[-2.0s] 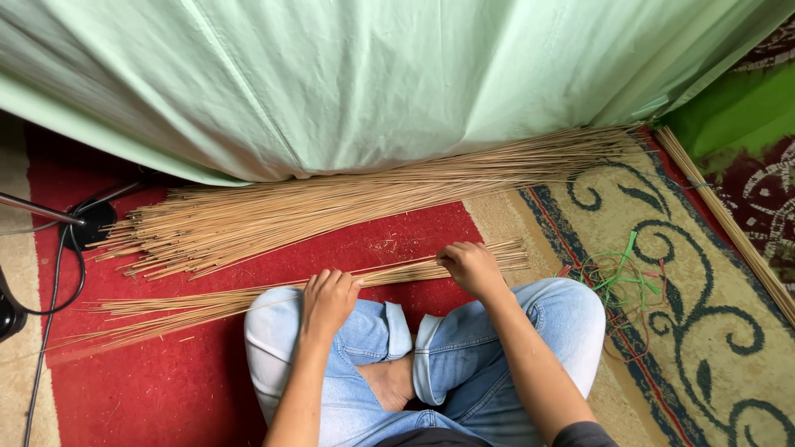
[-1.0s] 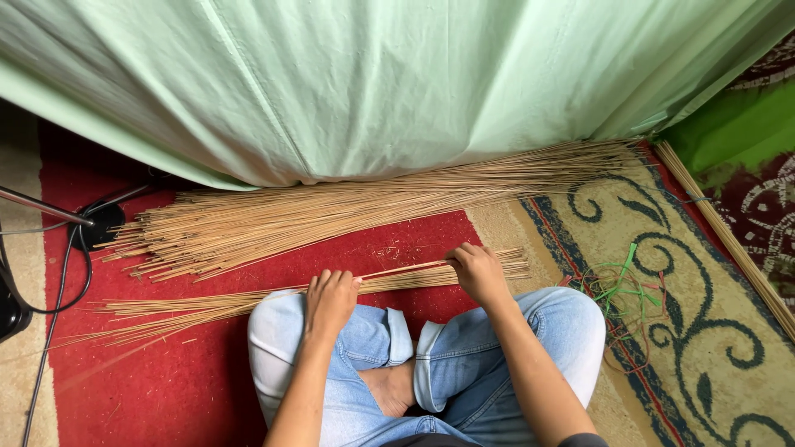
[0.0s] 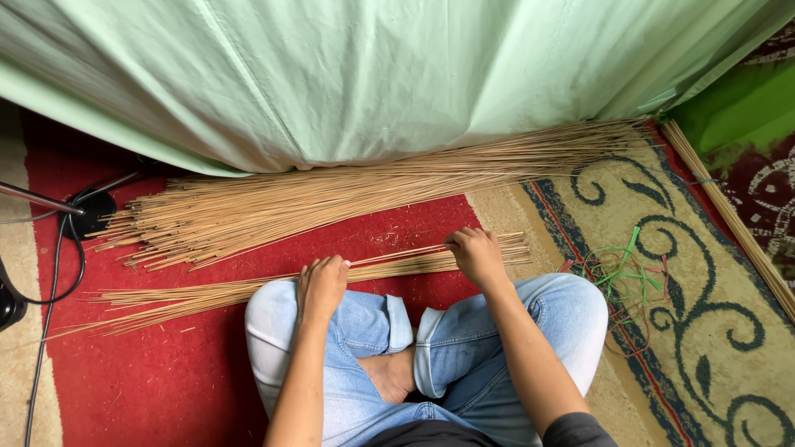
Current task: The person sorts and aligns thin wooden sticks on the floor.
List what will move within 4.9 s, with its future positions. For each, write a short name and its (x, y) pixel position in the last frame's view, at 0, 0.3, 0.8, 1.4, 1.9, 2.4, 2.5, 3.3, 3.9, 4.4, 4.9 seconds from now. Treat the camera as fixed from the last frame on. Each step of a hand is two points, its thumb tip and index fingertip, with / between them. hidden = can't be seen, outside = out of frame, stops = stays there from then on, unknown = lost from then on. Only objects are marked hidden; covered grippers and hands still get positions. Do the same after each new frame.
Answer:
small bundle of thin wooden sticks: (313, 281) (313, 281) (313, 281) (316, 278) (313, 283) (316, 283) (315, 284) (274, 277) (289, 271) (292, 268) (316, 281)
left hand: (348, 262)/(341, 272) (348, 266)/(345, 270) (347, 260)/(345, 261) (359, 273)/(348, 256) (362, 284)/(360, 265) (362, 281)/(360, 268) (359, 277)/(359, 269) (321, 259)/(312, 268) (325, 255)/(314, 266) (325, 247)/(313, 262) (357, 271)/(338, 276)
right hand: (446, 246)/(448, 243) (445, 250)/(444, 250) (446, 245)/(446, 242) (438, 266)/(441, 248) (442, 278)/(443, 257) (441, 274)/(446, 263) (440, 274)/(446, 262) (485, 253)/(483, 221) (536, 195)/(499, 211) (564, 209)/(531, 217) (551, 201)/(539, 193)

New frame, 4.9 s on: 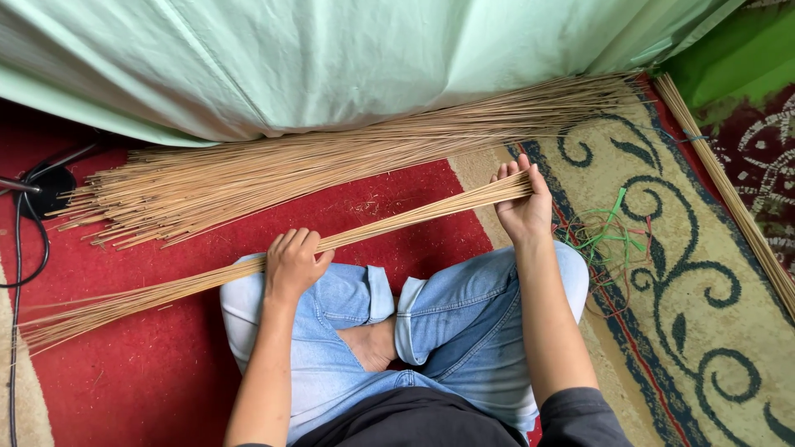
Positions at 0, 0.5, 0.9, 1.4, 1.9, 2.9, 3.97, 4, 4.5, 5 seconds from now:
small bundle of thin wooden sticks: (283, 258) (293, 253) (295, 253) (300, 248) (304, 245) (310, 240) (266, 263) (265, 264) (253, 285) (256, 279)
left hand: (332, 245)/(312, 251) (328, 253)/(307, 251) (329, 254)/(309, 251) (335, 246)/(321, 238) (349, 236)/(335, 234) (352, 235)/(337, 229) (295, 252)/(275, 264) (294, 253)/(273, 266) (294, 267)/(278, 281) (293, 259)/(280, 274)
right hand: (534, 165)/(522, 156) (555, 165)/(520, 149) (562, 165)/(525, 148) (546, 164)/(529, 158) (550, 163)/(529, 159) (535, 174)/(528, 145) (557, 160)/(499, 160) (547, 160)/(491, 165) (537, 160)/(514, 164) (569, 172)/(545, 167)

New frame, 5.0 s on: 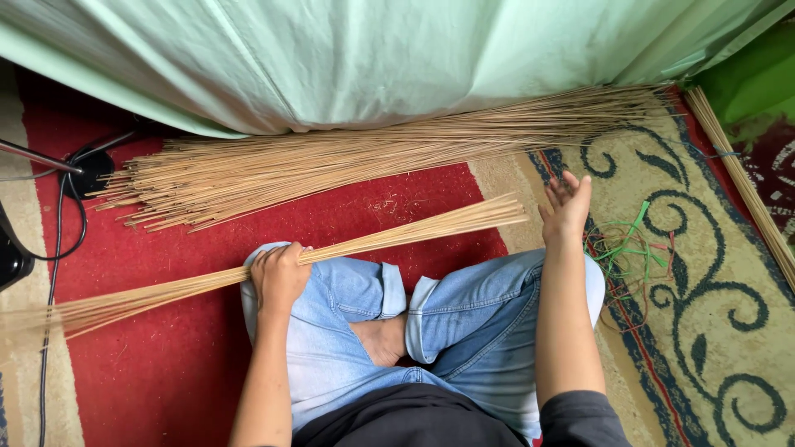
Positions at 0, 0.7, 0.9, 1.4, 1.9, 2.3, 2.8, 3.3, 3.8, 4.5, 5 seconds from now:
small bundle of thin wooden sticks: (273, 266) (296, 258) (294, 259) (297, 264) (297, 263) (289, 262) stops
left hand: (310, 249)/(296, 263) (316, 248)/(304, 257) (317, 249)/(305, 257) (318, 250)/(305, 265) (320, 253)/(308, 262) (321, 250)/(309, 260) (340, 240)/(328, 252) stops
right hand: (588, 177)/(564, 173) (564, 172)/(534, 159) (539, 169)/(531, 169) (547, 164)/(540, 159) (532, 175)/(499, 180) (526, 170)/(476, 182) (511, 178)/(492, 168) (515, 192)/(504, 177) (515, 192)/(503, 180) (499, 204)/(499, 199) (520, 189)/(517, 187)

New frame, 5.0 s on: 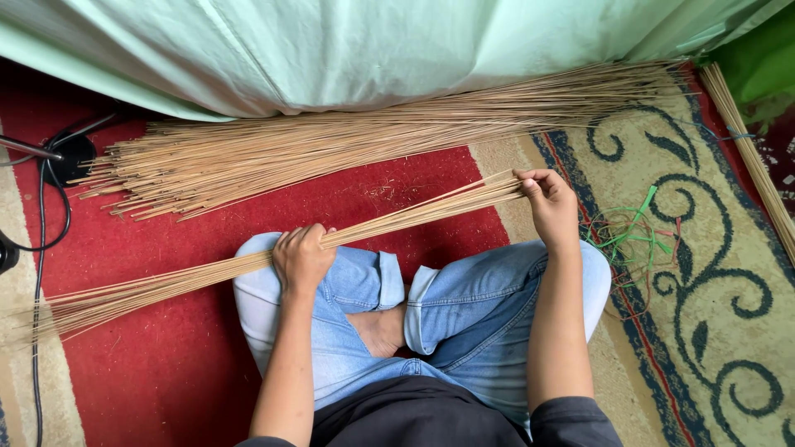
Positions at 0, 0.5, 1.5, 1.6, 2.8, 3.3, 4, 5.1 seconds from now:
small bundle of thin wooden sticks: (286, 252) (287, 252) (307, 230) (297, 230) (315, 227) (319, 222) (321, 220) (324, 218)
left hand: (332, 228)/(320, 240) (332, 228)/(320, 241) (358, 213)/(344, 224) (362, 214)/(350, 224) (370, 225)/(366, 221) (368, 221)/(366, 217) stops
right hand: (526, 178)/(522, 176) (567, 174)/(526, 147) (590, 147)/(585, 140) (529, 152)/(525, 142) (455, 215)/(453, 205) (455, 211)/(454, 201) (454, 217)/(454, 203) (455, 207)/(450, 199)

